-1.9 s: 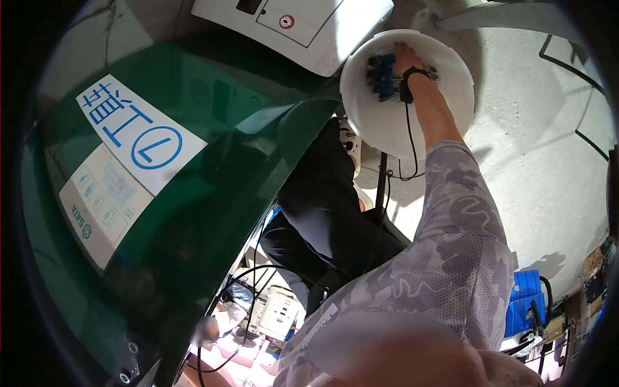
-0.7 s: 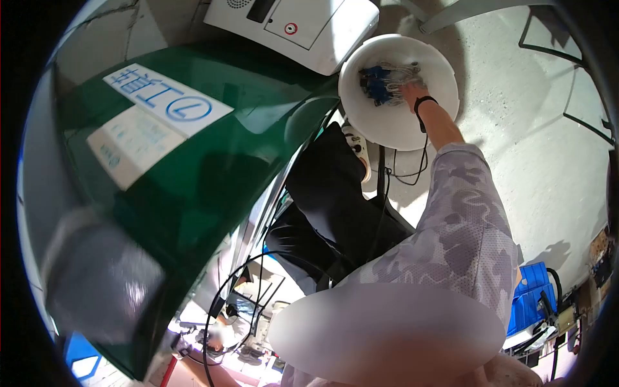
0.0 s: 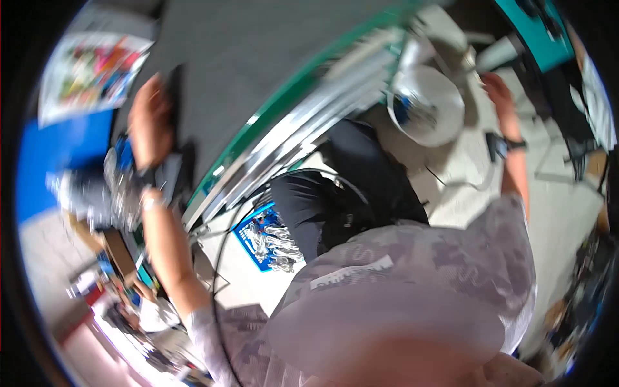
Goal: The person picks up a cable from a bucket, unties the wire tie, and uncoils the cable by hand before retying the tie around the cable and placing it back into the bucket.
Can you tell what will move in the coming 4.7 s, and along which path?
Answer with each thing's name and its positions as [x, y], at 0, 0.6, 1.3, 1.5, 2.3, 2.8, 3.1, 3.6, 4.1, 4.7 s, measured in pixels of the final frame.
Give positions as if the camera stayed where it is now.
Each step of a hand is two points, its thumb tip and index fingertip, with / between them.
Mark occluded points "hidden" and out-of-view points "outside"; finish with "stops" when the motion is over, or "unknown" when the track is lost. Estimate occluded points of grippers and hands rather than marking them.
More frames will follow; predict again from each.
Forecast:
coiled silver cable with blue connector: hidden [111, 200] [65, 193] [78, 147] [97, 114] [101, 119] [103, 108] [106, 114] [96, 119] [101, 123]
thin white wire tie: hidden hidden hidden hidden [106, 101] [107, 107] [100, 107] [96, 114] [95, 112] [99, 119]
left hand: [145, 87]/[155, 79] [98, 141]/[96, 140] [69, 181]/[83, 170] [75, 132]/[90, 114] [105, 114]/[101, 110] [105, 117]/[117, 115] [100, 117]/[107, 112] [100, 119]/[96, 117] [95, 121]/[103, 115] [98, 124]/[109, 125]
right hand: [484, 85]/[481, 74] [102, 116]/[103, 120] [92, 131]/[101, 140] [75, 108]/[82, 124] [94, 92]/[103, 90] [96, 112]/[102, 92] [93, 99]/[106, 87] [93, 100]/[104, 96] [85, 103]/[93, 93] [92, 107]/[99, 95]

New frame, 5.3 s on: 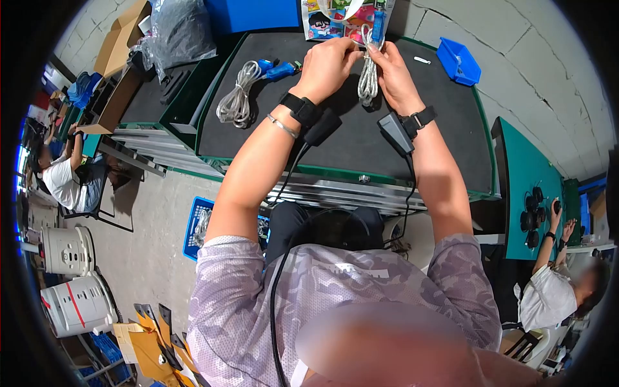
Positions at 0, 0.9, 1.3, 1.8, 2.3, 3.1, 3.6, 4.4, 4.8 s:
left hand: [360, 55]/[354, 50] [366, 70]/[370, 56] [360, 64]/[363, 54] [362, 64]/[363, 71] [366, 63]/[366, 62] [362, 64]/[360, 55] [362, 56]/[356, 55] [351, 46]/[341, 50] [353, 55]/[344, 55]

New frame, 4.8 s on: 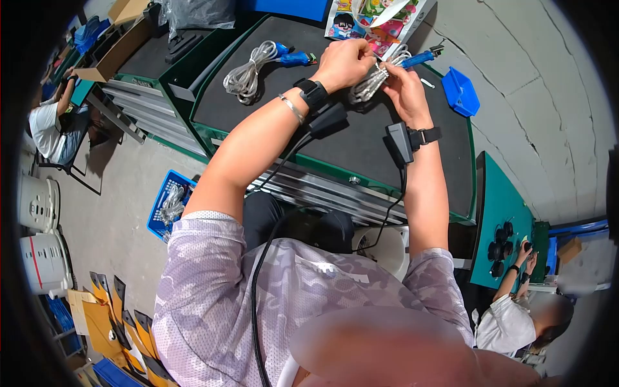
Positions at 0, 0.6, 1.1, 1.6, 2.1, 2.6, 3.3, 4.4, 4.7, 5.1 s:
coiled silver cable with blue connector: [379, 74] [389, 83] [385, 75] [407, 77] [405, 79] [392, 70] [389, 71] [409, 75] [407, 74] [401, 74]
thin white wire tie: [377, 62] [334, 34] [355, 68] [359, 66] [365, 64] stops
left hand: [374, 60]/[365, 57] [336, 31]/[331, 33] [358, 53]/[353, 50] [391, 71]/[388, 71] [397, 74]/[395, 84] [386, 57]/[383, 67] [379, 68]/[377, 62] [373, 35]/[371, 36] [370, 34]/[366, 36] [380, 52]/[377, 57]
right hand: [391, 63]/[385, 61] [395, 65]/[388, 60] [402, 61]/[395, 55] [420, 59]/[403, 44] [419, 62]/[393, 40] [406, 58]/[399, 50] [404, 59]/[398, 49] [427, 68]/[422, 65] [422, 68]/[418, 64] [416, 64]/[410, 58]

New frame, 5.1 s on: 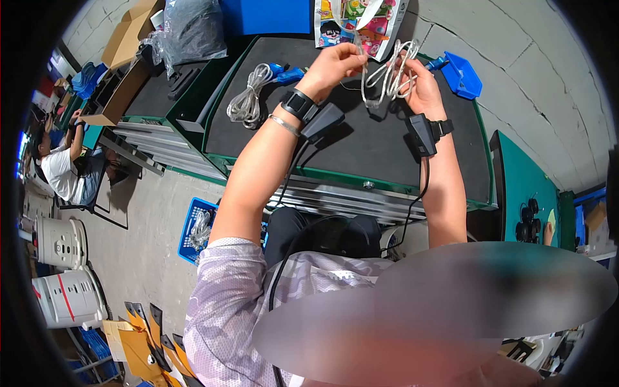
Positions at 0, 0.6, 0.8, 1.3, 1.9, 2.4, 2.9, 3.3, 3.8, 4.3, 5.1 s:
coiled silver cable with blue connector: [394, 74] [385, 74] [383, 75] [382, 77] [383, 72] [374, 81] [359, 60] [365, 71] [364, 75] [359, 74] [371, 86]
left hand: [367, 56]/[366, 62] [378, 67]/[375, 66] [378, 66]/[372, 64] [387, 83]/[378, 77] [371, 58]/[376, 63] [389, 78]/[389, 76] [370, 51]/[372, 55] [380, 64]/[384, 67] [384, 69]/[388, 65] [378, 66]/[375, 75] [387, 82]/[388, 86]
right hand: [407, 59]/[400, 54] [389, 61]/[386, 50] [388, 61]/[386, 49] [388, 60]/[385, 50] [391, 59]/[382, 54] [383, 59]/[371, 56] [403, 53]/[392, 53] [381, 61]/[378, 65] [381, 61]/[373, 69] [399, 54]/[389, 38] [384, 58]/[393, 48]

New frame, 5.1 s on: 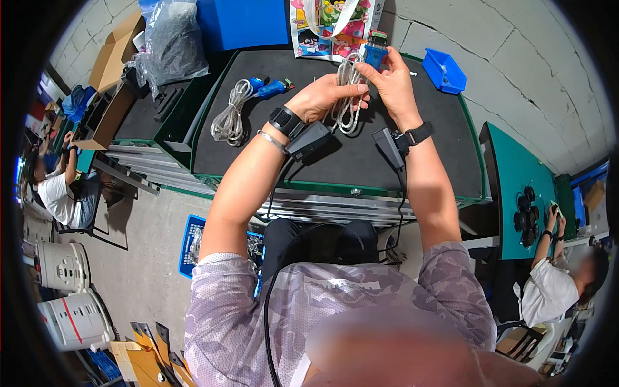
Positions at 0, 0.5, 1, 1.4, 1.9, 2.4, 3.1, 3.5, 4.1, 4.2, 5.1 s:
coiled silver cable with blue connector: [349, 93] [347, 88] [359, 85] [367, 84] [375, 84] [371, 88] [362, 93] [355, 94] [363, 90] stops
left hand: [365, 87]/[367, 91] [362, 80]/[366, 85] [357, 76]/[365, 75] [355, 75]/[356, 77] [353, 70]/[353, 75] [367, 87]/[372, 85] [361, 91]/[355, 83] [357, 94]/[348, 85] [353, 78]/[346, 75] [351, 75]/[347, 74] [372, 95]/[355, 80]
right hand: [359, 64]/[369, 52] [369, 55]/[358, 59] [372, 59]/[364, 55] [384, 53]/[373, 51] [391, 53]/[380, 51] [384, 55]/[373, 52] [372, 60]/[362, 57] [351, 76]/[348, 60] [369, 63]/[365, 52] [371, 63]/[367, 51] [363, 63]/[360, 56]

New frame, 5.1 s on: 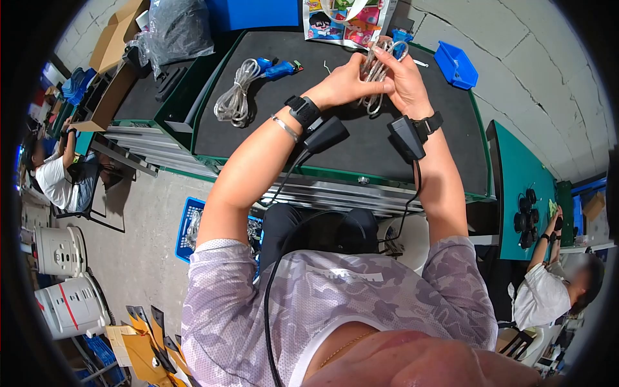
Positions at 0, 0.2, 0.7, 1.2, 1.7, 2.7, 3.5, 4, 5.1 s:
coiled silver cable with blue connector: [375, 74] [368, 75] [353, 55] [356, 60] [354, 60] [356, 64] [329, 52] [332, 60] [341, 55]
left hand: [386, 82]/[368, 66] [387, 89]/[364, 63] [371, 54]/[371, 62] [373, 57]/[378, 65] [364, 50]/[377, 59] [368, 54]/[377, 65] [316, 19]/[330, 23] [317, 28]/[328, 30] [322, 23]/[333, 25]
right hand: [379, 49]/[376, 41] [385, 43]/[373, 40] [411, 38]/[389, 32] [407, 38]/[389, 31] [392, 45]/[383, 27] [380, 49]/[382, 40] [336, 79]/[345, 62] [333, 77]/[335, 67] [350, 60]/[354, 48]

